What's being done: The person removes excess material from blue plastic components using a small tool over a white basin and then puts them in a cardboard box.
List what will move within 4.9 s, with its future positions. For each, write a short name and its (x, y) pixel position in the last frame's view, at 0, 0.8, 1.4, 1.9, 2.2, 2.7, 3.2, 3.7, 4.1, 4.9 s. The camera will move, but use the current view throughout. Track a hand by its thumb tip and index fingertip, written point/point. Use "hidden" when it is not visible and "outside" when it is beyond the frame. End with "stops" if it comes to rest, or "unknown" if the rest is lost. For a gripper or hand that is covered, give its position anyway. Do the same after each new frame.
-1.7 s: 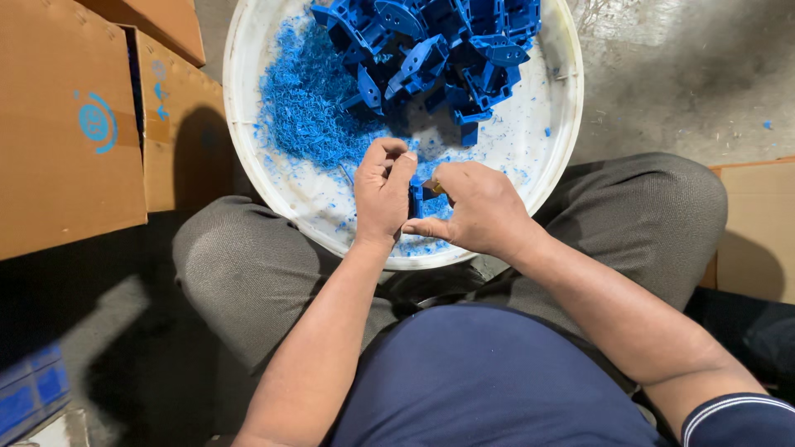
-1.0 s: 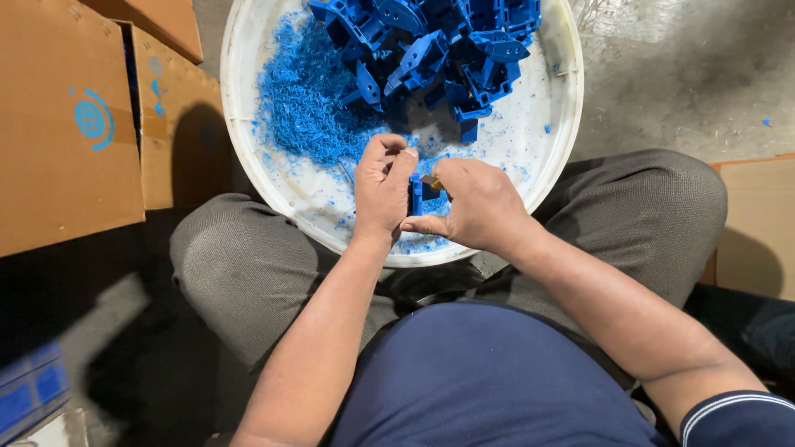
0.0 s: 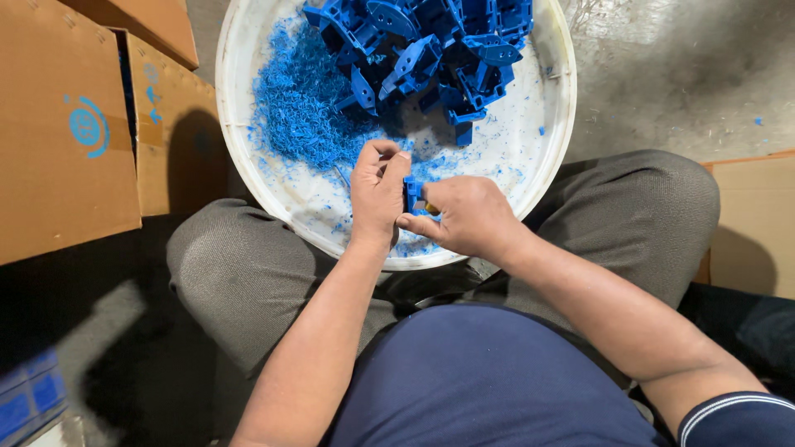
yellow utility knife: (430, 206) (431, 194) (432, 200) (432, 208) (432, 199) (449, 170) (441, 174) (439, 176) (437, 179) (440, 197)
left hand: (407, 155)/(402, 156) (409, 157)/(404, 156) (403, 154)/(398, 154) (402, 153)/(395, 155) (399, 153)/(391, 149) (402, 153)/(408, 173) (399, 151)/(404, 173) (403, 151)/(406, 173) (404, 149)/(406, 175) (385, 147)/(394, 160)
right hand: (401, 227)/(440, 212) (400, 226)/(433, 197) (399, 223)/(437, 203) (399, 223)/(442, 212) (403, 217)/(442, 207) (416, 189)/(441, 171) (407, 216)/(443, 176) (403, 223)/(444, 178) (403, 223)/(439, 181) (411, 207)/(444, 207)

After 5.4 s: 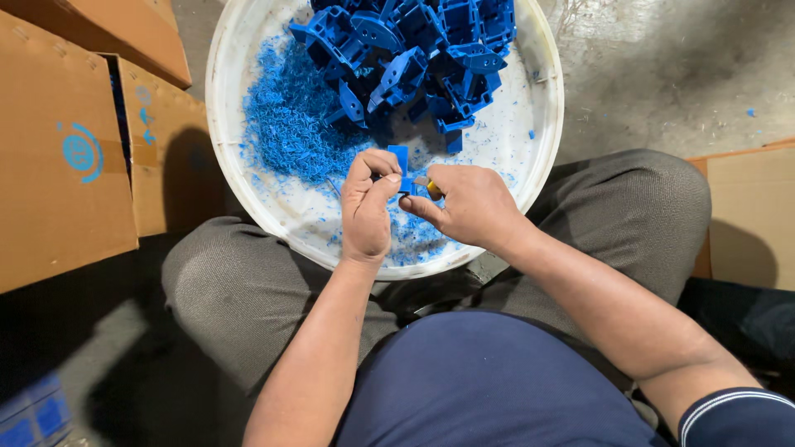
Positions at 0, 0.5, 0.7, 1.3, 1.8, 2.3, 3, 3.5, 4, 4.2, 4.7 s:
blue plastic component: (400, 174) (398, 172) (397, 189) (391, 193) (390, 193) (392, 192) (387, 184) (396, 190) stops
yellow utility knife: (434, 187) (430, 195) (427, 202) (433, 205) (433, 207) (440, 201) (432, 170) (424, 184) (419, 189) (421, 193) (418, 198)
left hand: (394, 182)/(390, 179) (397, 177)/(390, 177) (391, 161)/(384, 165) (374, 147)/(372, 180) (378, 148)/(375, 181) (380, 149)/(375, 183) (387, 152)/(384, 165) (396, 153)/(389, 174) stops
right hand: (401, 206)/(440, 198) (404, 204)/(440, 202) (407, 214)/(433, 208) (406, 207)/(405, 198) (404, 207)/(404, 196) (403, 210)/(404, 197) (425, 174)/(416, 162) (396, 228)/(420, 186) (394, 241)/(422, 189) (393, 236)/(426, 197) (392, 228)/(423, 203)

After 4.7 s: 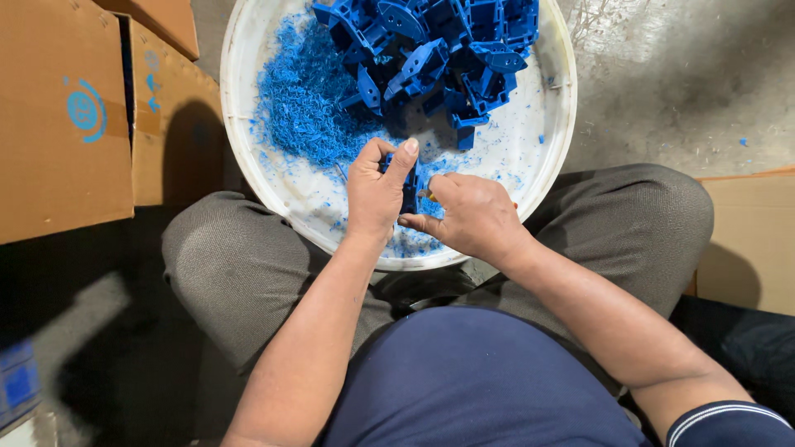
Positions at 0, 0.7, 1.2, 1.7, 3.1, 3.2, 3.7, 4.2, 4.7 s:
left hand: (411, 146)/(404, 166) (408, 140)/(402, 166) (406, 139)/(398, 167) (408, 140)/(400, 167) (401, 141)/(400, 166) (397, 138)/(398, 165) (404, 134)/(398, 152) stops
right hand: (403, 223)/(436, 201) (405, 221)/(437, 198) (405, 219)/(440, 200) (405, 221)/(442, 204) (405, 220)/(445, 211) (405, 216)/(444, 209) (408, 204)/(439, 185) stops

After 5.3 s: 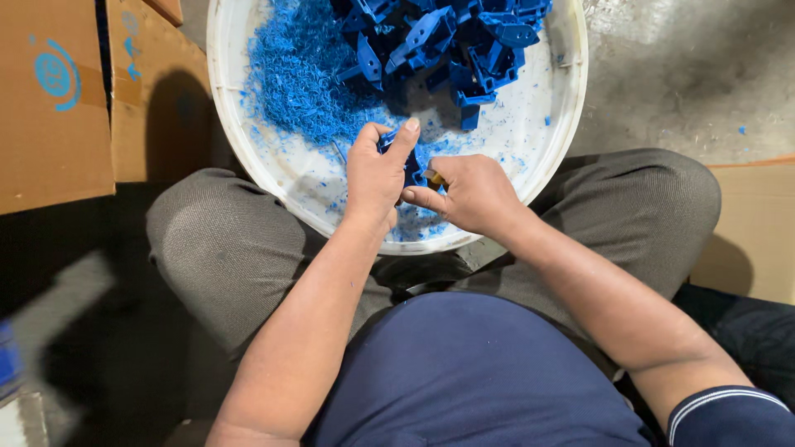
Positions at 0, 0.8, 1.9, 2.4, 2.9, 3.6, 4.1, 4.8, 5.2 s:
blue plastic component: (410, 161) (411, 153) (416, 170) (417, 170) (411, 164) (407, 176) (406, 165) (397, 144) (407, 179)
yellow utility knife: (435, 179) (441, 171) (454, 147) (450, 149) (457, 157) (468, 170) (462, 177) (454, 186) (452, 179)
left hand: (413, 123)/(400, 141) (401, 125)/(392, 135) (410, 131)/(408, 140) (414, 130)/(411, 141) (408, 125)/(403, 142) (417, 135)/(411, 144) (401, 125)/(396, 138) (381, 105)/(385, 121) (392, 145)/(391, 143)
right hand: (407, 197)/(446, 190) (410, 181)/(442, 184) (437, 146)/(448, 147) (434, 150)/(445, 151) (439, 180)/(446, 180) (427, 174)/(451, 165) (433, 190)/(440, 186) (421, 197)/(421, 161) (424, 186)/(426, 152)

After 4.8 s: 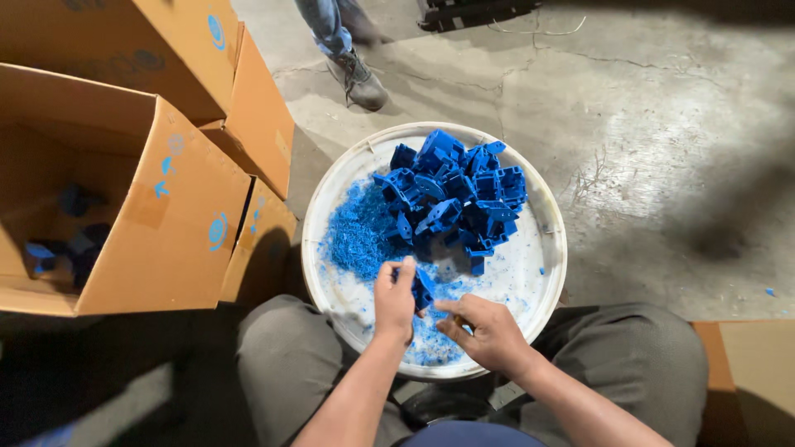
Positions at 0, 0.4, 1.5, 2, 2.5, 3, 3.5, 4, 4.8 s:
blue plastic component: (420, 289) (426, 315) (421, 310) (415, 304) (419, 309) (434, 300) (406, 293) (406, 305) (415, 319)
yellow utility knife: (462, 322) (461, 316) (443, 320) (450, 318) (445, 324) (457, 300) (456, 312) (442, 321) (429, 338)
left hand: (408, 262)/(411, 273) (415, 290)/(415, 289) (405, 277)/(407, 295) (399, 277)/(406, 285) (403, 284)/(409, 287) (425, 295)/(418, 282) (385, 281)/(395, 292) (391, 285)/(391, 297) (405, 297)/(401, 302)
right hand: (437, 329)/(436, 302) (439, 321)/(440, 295) (418, 335)/(446, 324) (425, 333)/(446, 326) (421, 339)/(444, 335) (438, 308)/(449, 313) (450, 320)/(440, 307) (443, 328)/(430, 319) (431, 348)/(428, 344)

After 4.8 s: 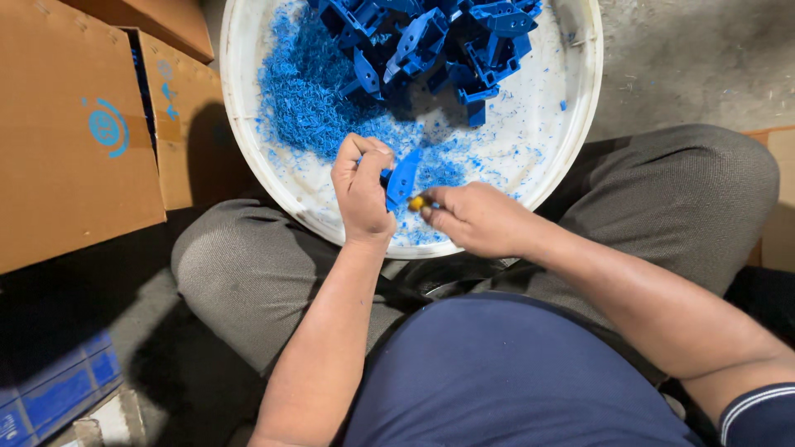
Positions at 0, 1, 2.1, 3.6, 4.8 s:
blue plastic component: (400, 180) (403, 156) (401, 177) (386, 174) (398, 178)
yellow utility knife: (421, 202) (465, 193) (425, 195) (432, 183) (466, 161)
left hand: (382, 154)/(378, 161) (399, 147)/(389, 126) (388, 155)/(382, 165) (375, 146)/(372, 152) (385, 146)/(384, 157)
right hand: (424, 215)/(421, 209) (447, 179)/(425, 173) (429, 205)/(434, 208) (436, 204)/(435, 195) (442, 175)/(444, 171)

